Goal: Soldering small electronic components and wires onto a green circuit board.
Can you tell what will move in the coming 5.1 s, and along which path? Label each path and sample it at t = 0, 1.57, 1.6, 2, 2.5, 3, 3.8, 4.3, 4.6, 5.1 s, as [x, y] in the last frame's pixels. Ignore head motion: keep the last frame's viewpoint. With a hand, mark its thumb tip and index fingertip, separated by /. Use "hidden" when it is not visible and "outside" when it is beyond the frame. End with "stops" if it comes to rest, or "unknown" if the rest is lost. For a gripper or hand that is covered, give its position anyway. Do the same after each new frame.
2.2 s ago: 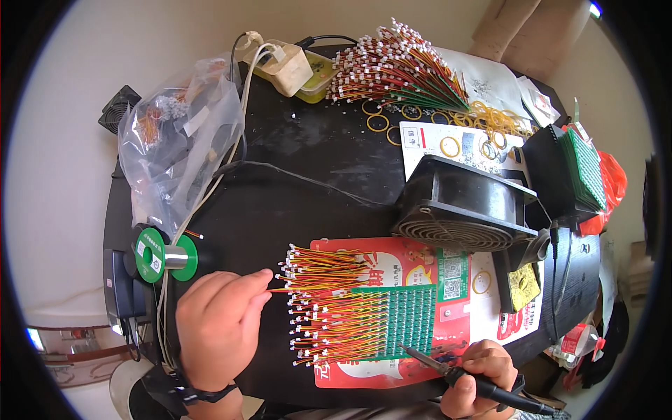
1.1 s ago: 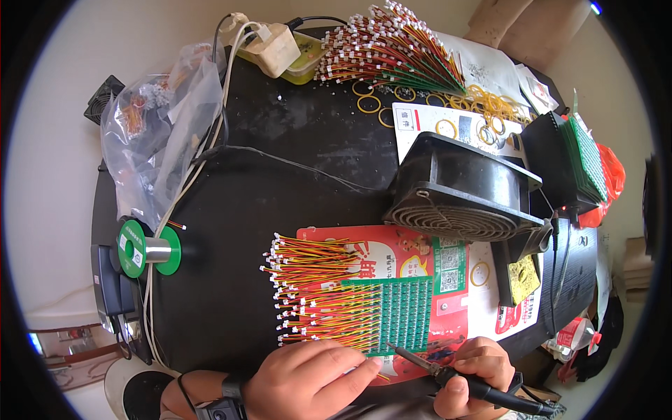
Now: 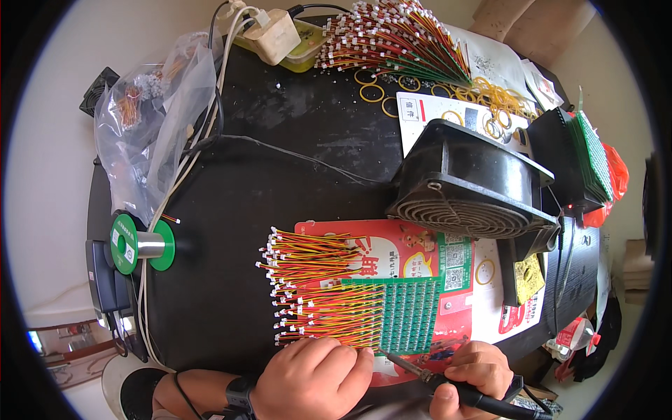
black-handled soldering iron: [458, 390] [462, 393] [462, 392] [458, 392] [458, 392] [481, 393] [543, 348] [499, 357] stops
green circuit board with attached wires: [390, 316] [390, 316] [390, 316] [390, 316] [390, 316] [390, 316] [383, 312] [375, 331] stops
left hand: [359, 366]/[365, 357] [357, 371]/[365, 359] [357, 371]/[365, 358] [358, 371]/[364, 359] [358, 370]/[364, 358] [357, 367]/[360, 358] [352, 362]/[358, 340] [331, 377]/[334, 369] [330, 363]/[329, 362] [276, 297]/[274, 285]
right hand: [436, 387]/[455, 374] [442, 390]/[459, 376] [441, 390]/[459, 375] [437, 389]/[456, 376] [439, 387]/[454, 377] [470, 397]/[483, 376] [557, 365]/[554, 336] [506, 365]/[505, 340] stops

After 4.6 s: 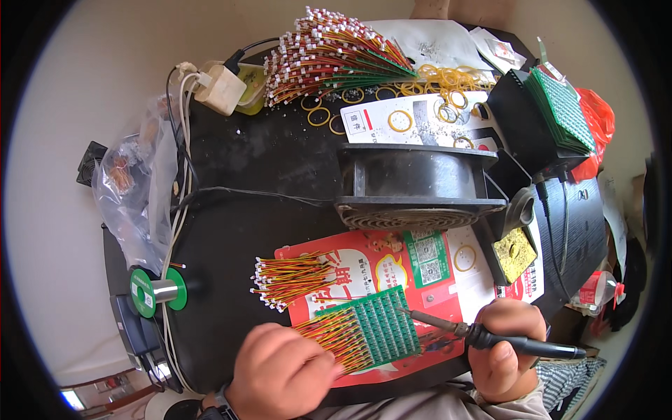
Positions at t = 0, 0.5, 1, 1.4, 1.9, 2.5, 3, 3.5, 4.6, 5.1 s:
black-handled soldering iron: [489, 339] [491, 341] [492, 342] [519, 319] [485, 335] [479, 338] [473, 344] [443, 360] [428, 359] [438, 359]
green circuit board with attached wires: [368, 331] [368, 331] [368, 331] [367, 333] [356, 345] stops
red and yellow connector wire: hidden [297, 297] [290, 312] [371, 328] [301, 359] [321, 347] [314, 348] [355, 336] [351, 326] [342, 327]
left hand: [330, 365]/[326, 364] [276, 314]/[271, 304] [270, 325]/[267, 327] [342, 334]/[356, 319] [316, 349]/[317, 346] [338, 338]/[331, 333] [334, 344]/[329, 334] [344, 343]/[351, 334] [339, 347]/[346, 333] [338, 347]/[344, 336]
right hand: [497, 347]/[495, 321] [500, 349]/[498, 322] [501, 352]/[499, 325] [527, 342]/[533, 297] [487, 342]/[489, 311] [480, 345]/[478, 316] [468, 353]/[471, 322] [424, 368]/[442, 335] [410, 369]/[429, 338] [420, 370]/[440, 335]

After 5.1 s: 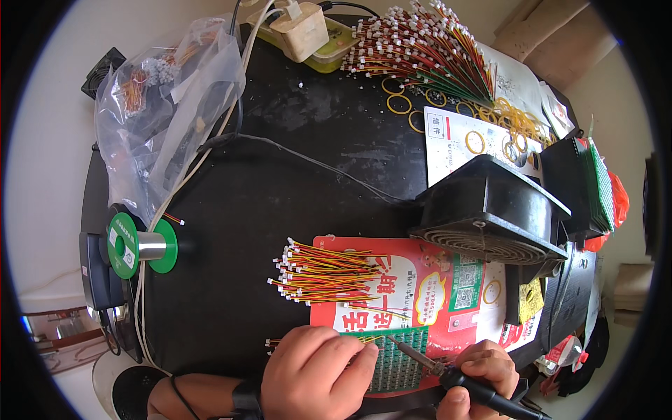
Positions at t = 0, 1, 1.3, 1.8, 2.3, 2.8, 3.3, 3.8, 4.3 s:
right hand: [447, 393]/[472, 362] [441, 391]/[462, 362] [454, 391]/[471, 363] [447, 388]/[462, 363] [446, 390]/[464, 363] [462, 396]/[480, 364] [444, 389]/[465, 362] [442, 389]/[463, 363] [457, 398]/[479, 361]

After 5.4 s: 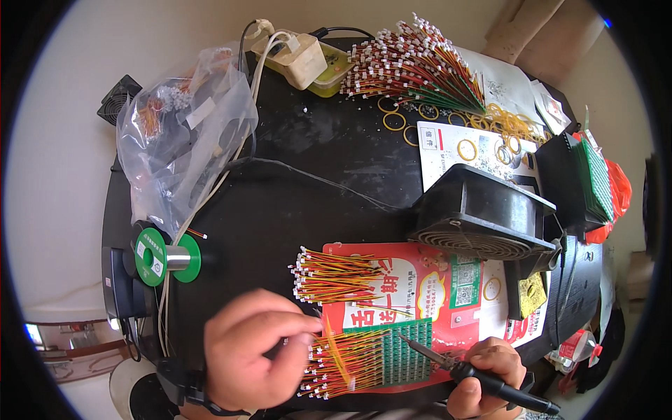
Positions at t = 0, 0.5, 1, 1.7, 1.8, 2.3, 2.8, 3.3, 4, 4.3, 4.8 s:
black-handled soldering iron: [479, 378] [477, 380] [474, 377] [465, 376] stops
red and yellow connector wire: [327, 332] [357, 344] [378, 346] stops
red and yellow connector wire: [339, 360] [391, 360] stops
left hand: [299, 328]/[310, 323] [350, 343]/[350, 339] [372, 368]/[384, 351] [370, 357]/[375, 346] [368, 359]/[375, 346] [364, 359]/[373, 347] [367, 360]/[372, 346] [367, 364]/[372, 350] [365, 361]/[374, 349] [371, 359]/[373, 348] [366, 359]/[373, 348]
right hand: [461, 386]/[479, 356] [446, 380]/[471, 360] [457, 383]/[476, 354] [450, 380]/[467, 355] [448, 379]/[464, 357] unknown

